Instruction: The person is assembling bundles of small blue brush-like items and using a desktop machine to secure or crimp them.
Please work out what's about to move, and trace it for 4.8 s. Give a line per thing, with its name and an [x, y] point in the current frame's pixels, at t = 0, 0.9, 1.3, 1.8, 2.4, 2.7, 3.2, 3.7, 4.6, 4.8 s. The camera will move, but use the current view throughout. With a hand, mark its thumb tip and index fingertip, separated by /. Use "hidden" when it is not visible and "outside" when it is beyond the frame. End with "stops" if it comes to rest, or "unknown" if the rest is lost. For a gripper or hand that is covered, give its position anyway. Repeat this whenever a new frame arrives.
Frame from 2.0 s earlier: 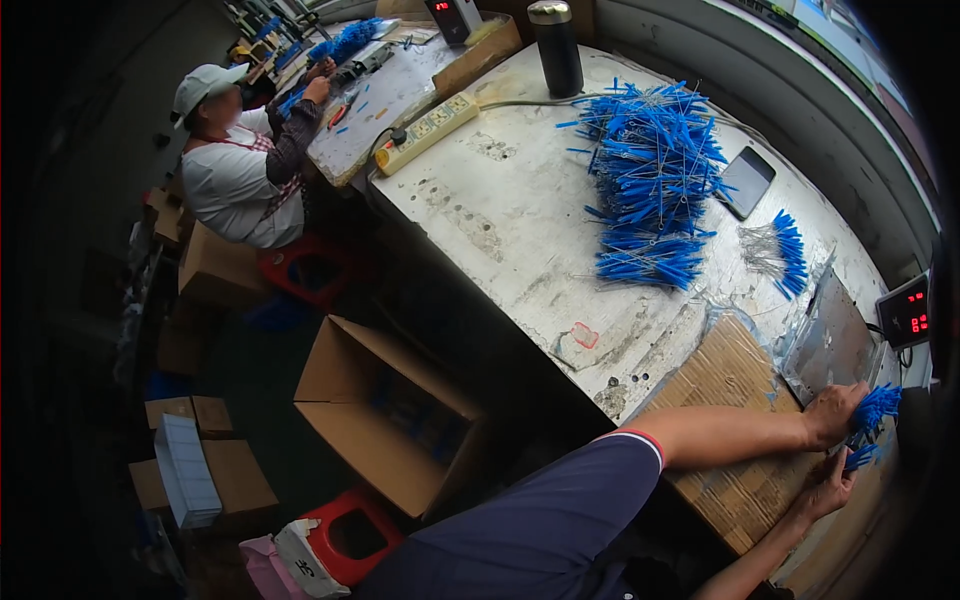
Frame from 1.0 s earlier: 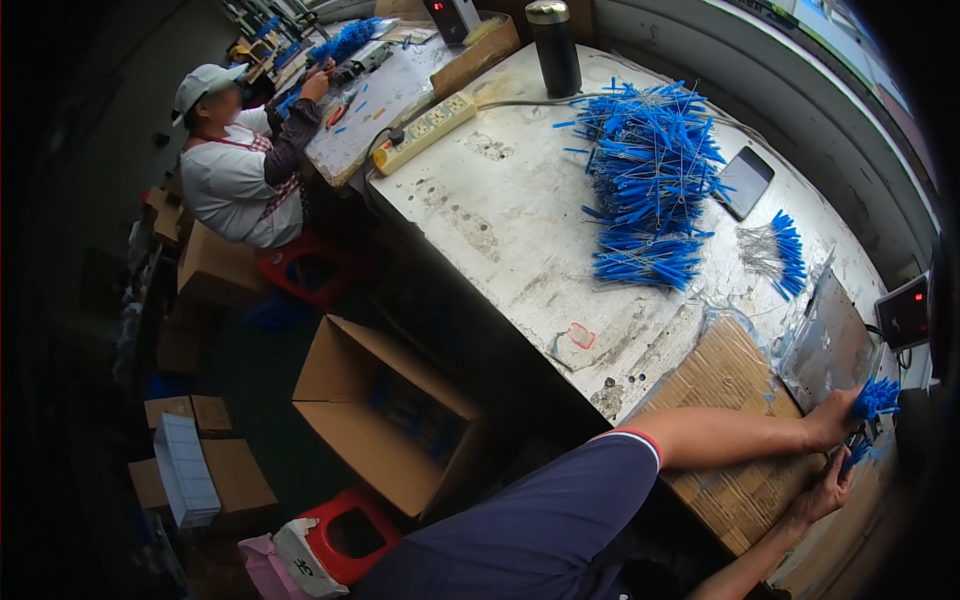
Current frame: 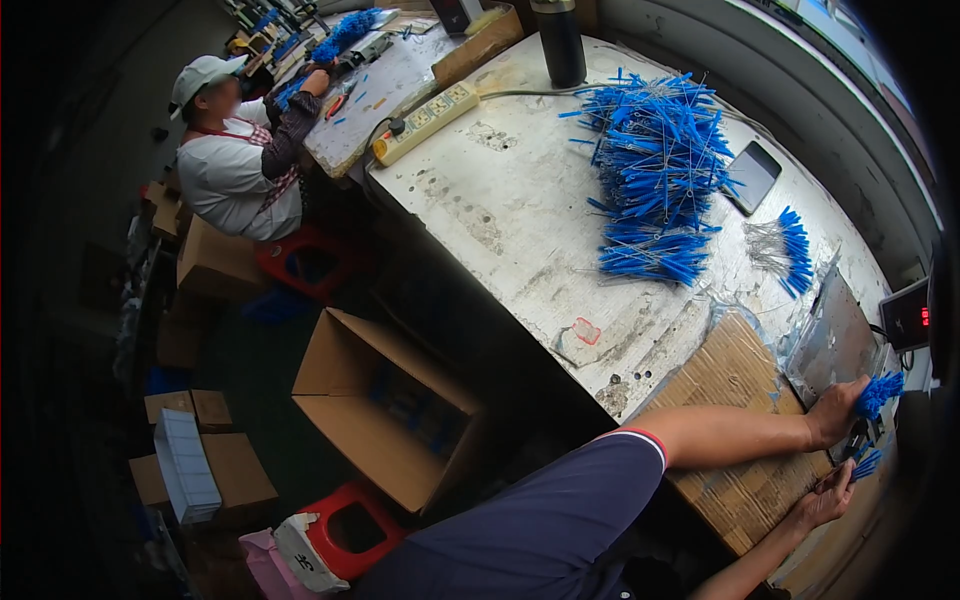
large bundle of blue-tipped wire brushes: [876, 394] [873, 378] [852, 338] [854, 343] [857, 412] [850, 411] [859, 428] [874, 408] stops
small bunch of blue-tipped wire brushes: [861, 469] [853, 464] [848, 459] [850, 459] [856, 463] [851, 454] [856, 471] [852, 452] stops
left hand: [861, 408]/[865, 388] [858, 393]/[862, 374] [855, 358]/[855, 354] [858, 363]/[857, 358] [842, 401]/[852, 398] [831, 402]/[841, 398] [841, 420]/[847, 407] [861, 420]/[869, 401] stops
right hand: [851, 463]/[852, 459] [840, 467]/[842, 466] [834, 451]/[833, 455] [840, 451]/[837, 453] [846, 463]/[846, 461] [845, 452]/[848, 448] [848, 467]/[850, 461] [839, 456]/[843, 451] stops

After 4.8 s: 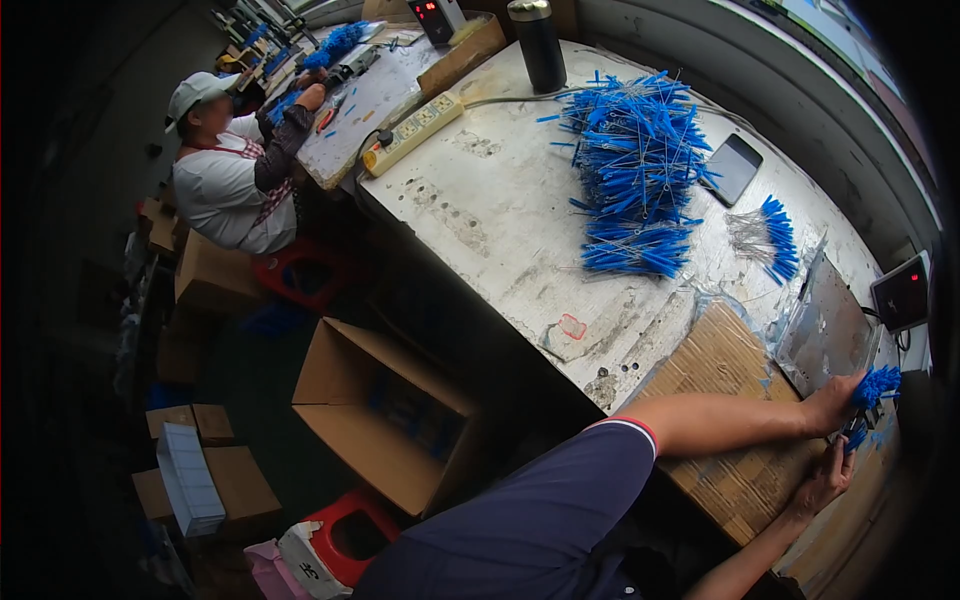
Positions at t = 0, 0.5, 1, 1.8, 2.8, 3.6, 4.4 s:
large bundle of blue-tipped wire brushes: [871, 388] [873, 391] [862, 362] [855, 344] [846, 413] [872, 368] [870, 379]
small bunch of blue-tipped wire brushes: [852, 439] [853, 440] [850, 445] [851, 437] [854, 456] [866, 455] [858, 462]
left hand: [861, 402]/[866, 381] [862, 404]/[864, 385] [850, 376]/[854, 357] [849, 355]/[849, 352] [831, 399]/[836, 395] [863, 383]/[866, 365] [859, 382]/[862, 370]

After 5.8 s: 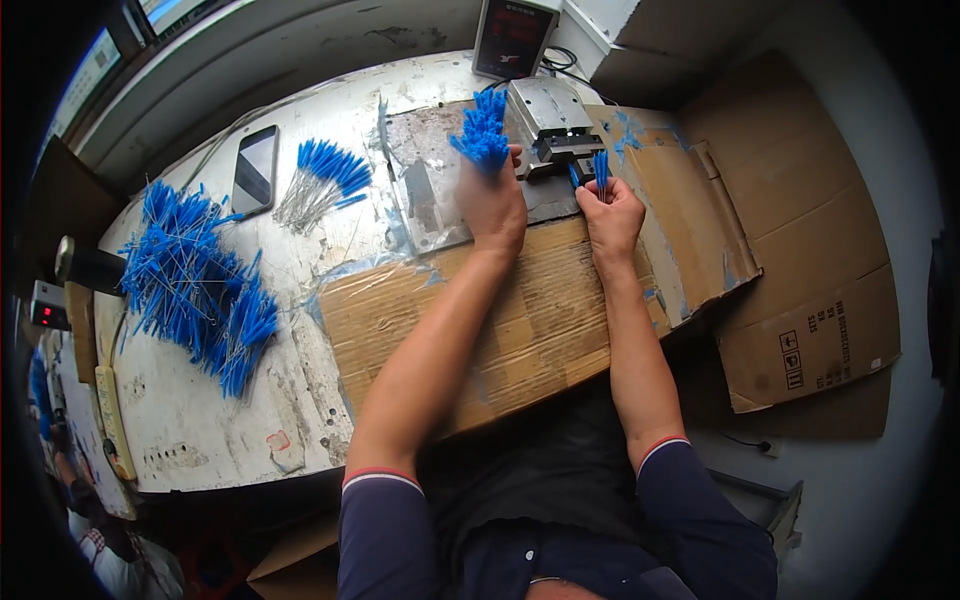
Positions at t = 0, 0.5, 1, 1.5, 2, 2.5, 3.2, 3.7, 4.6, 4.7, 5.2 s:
large bundle of blue-tipped wire brushes: [483, 139] [543, 156] [554, 166] [501, 133] [507, 138] [538, 154] [560, 177] [579, 171] [555, 143] [568, 148] [478, 134]
small bunch of blue-tipped wire brushes: [598, 177] [597, 171] [604, 176] [593, 176] [590, 174] [586, 172] [601, 178] [600, 184] [599, 193] [612, 193] [596, 179]
left hand: [505, 147]/[502, 145] [518, 174]/[522, 159] [527, 185]/[530, 168] [505, 152]/[500, 149] [505, 155]/[502, 151] [515, 174]/[515, 163] [526, 190]/[530, 178] [560, 185]/[555, 166] [559, 166]/[555, 134] [573, 170]/[567, 134] [506, 149]/[503, 147]

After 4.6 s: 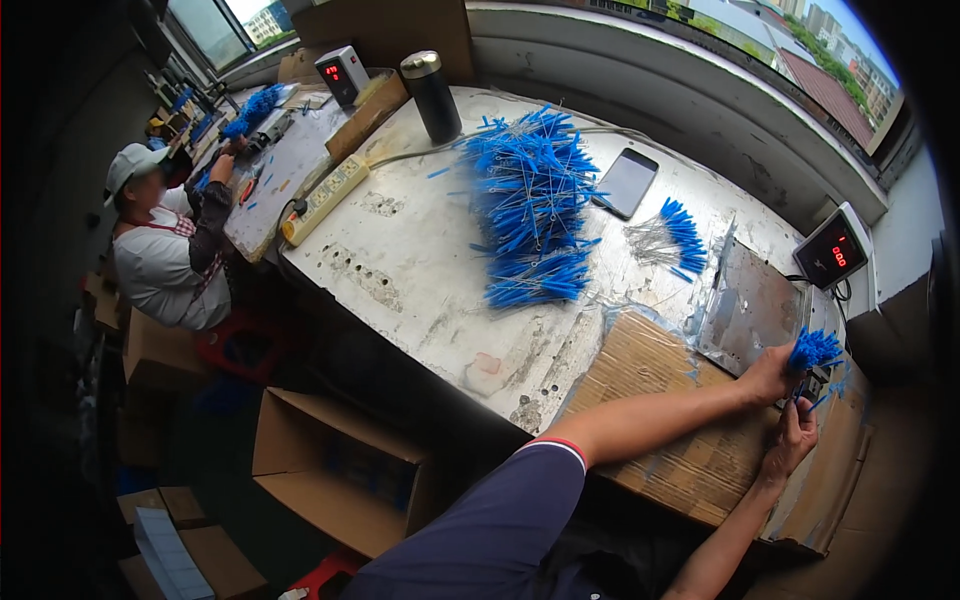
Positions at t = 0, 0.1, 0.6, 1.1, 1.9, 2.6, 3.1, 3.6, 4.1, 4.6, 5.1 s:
large bundle of blue-tipped wire brushes: [810, 354] [814, 363] [779, 308] [782, 316] [795, 377] [790, 335] [793, 364] [793, 376] [790, 331] [792, 343] [789, 369]
small bunch of blue-tipped wire brushes: [802, 409] [809, 416] [808, 399] [809, 392] [816, 404] [801, 391] [806, 393] [801, 391] [795, 389] [796, 386] hidden
left hand: [801, 370]/[814, 348] [805, 381]/[821, 354] [786, 332]/[784, 329] [786, 333]/[781, 324] [771, 369]/[783, 362] [785, 343]/[779, 333] [768, 361]/[779, 355] [768, 371]/[777, 365] [776, 335]/[778, 329] [775, 343]/[781, 336] [767, 364]/[779, 357]
right hand: [792, 404]/[796, 399] [796, 412]/[801, 407] [795, 402]/[797, 405] [797, 393]/[798, 399] [805, 405]/[808, 403] [793, 395]/[797, 392] [799, 400]/[803, 396] [792, 415]/[796, 410] [792, 400]/[793, 403] [794, 391]/[794, 396] [808, 389]/[800, 396]

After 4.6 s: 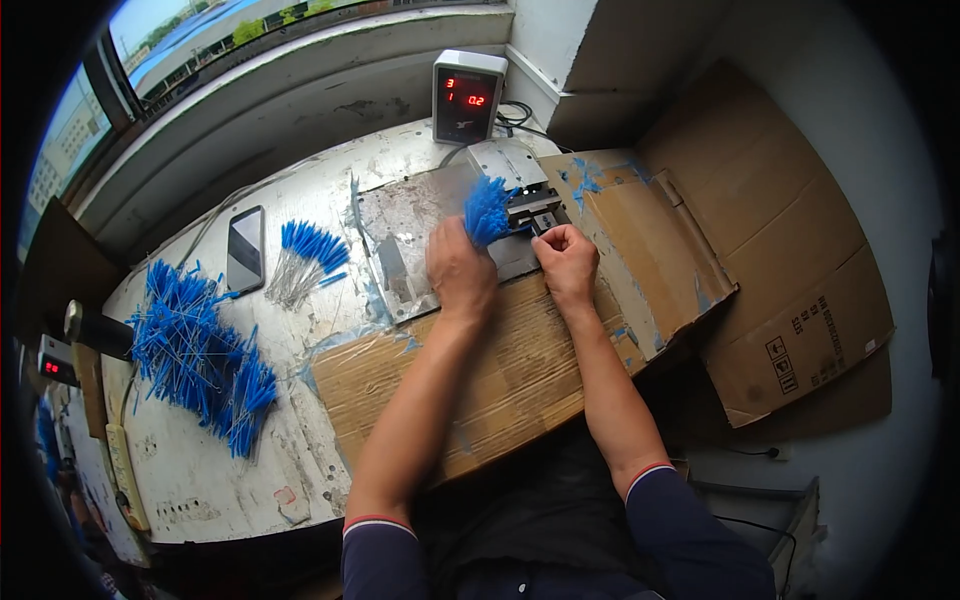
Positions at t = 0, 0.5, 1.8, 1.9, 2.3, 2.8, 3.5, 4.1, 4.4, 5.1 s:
large bundle of blue-tipped wire brushes: [485, 216] [508, 235] [506, 247] [504, 246] [470, 208] [471, 266] [465, 258] [458, 242] [440, 260] [419, 271]
left hand: [469, 234]/[468, 223] [483, 253]/[487, 238] [521, 252]/[516, 240] [523, 251]/[518, 240] [490, 216]/[490, 218] [505, 283]/[510, 275] [498, 304]/[493, 277] [437, 250]/[434, 228] [433, 259]/[435, 243] [385, 271]/[397, 266]
right hand: [539, 239]/[544, 241] [548, 225]/[547, 238] [513, 231]/[491, 192] [517, 233]/[492, 190] [577, 200]/[541, 163] [473, 297]/[438, 267] [461, 284]/[442, 294] [456, 264]/[450, 275] [438, 286]/[433, 291] [409, 290]/[402, 292]

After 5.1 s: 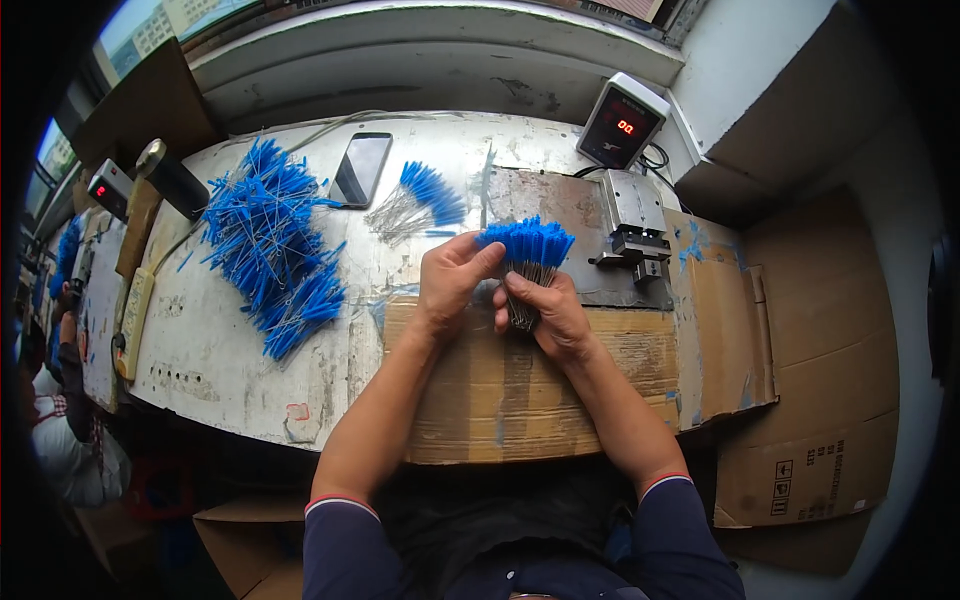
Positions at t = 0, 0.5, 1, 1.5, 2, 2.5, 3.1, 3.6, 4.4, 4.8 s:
large bundle of blue-tipped wire brushes: [528, 261] [531, 255] [531, 261] [532, 257] [529, 259] [520, 260] [515, 262] stops
left hand: [498, 247]/[508, 247] [496, 254]/[497, 231] [502, 259]/[508, 249] [500, 258]/[503, 248] [499, 256]/[498, 240] [501, 260]/[499, 251] [505, 262]/[502, 254] [514, 268]/[512, 260] [503, 265]/[501, 249] [505, 263]/[504, 247]
right hand: [512, 274]/[504, 273] [507, 278]/[503, 271] [508, 282]/[506, 271] [512, 281]/[504, 269] [514, 275]/[503, 268] [509, 279]/[496, 272] [506, 283]/[492, 281] [507, 289]/[487, 291] [502, 288]/[484, 285] [507, 284]/[489, 274]

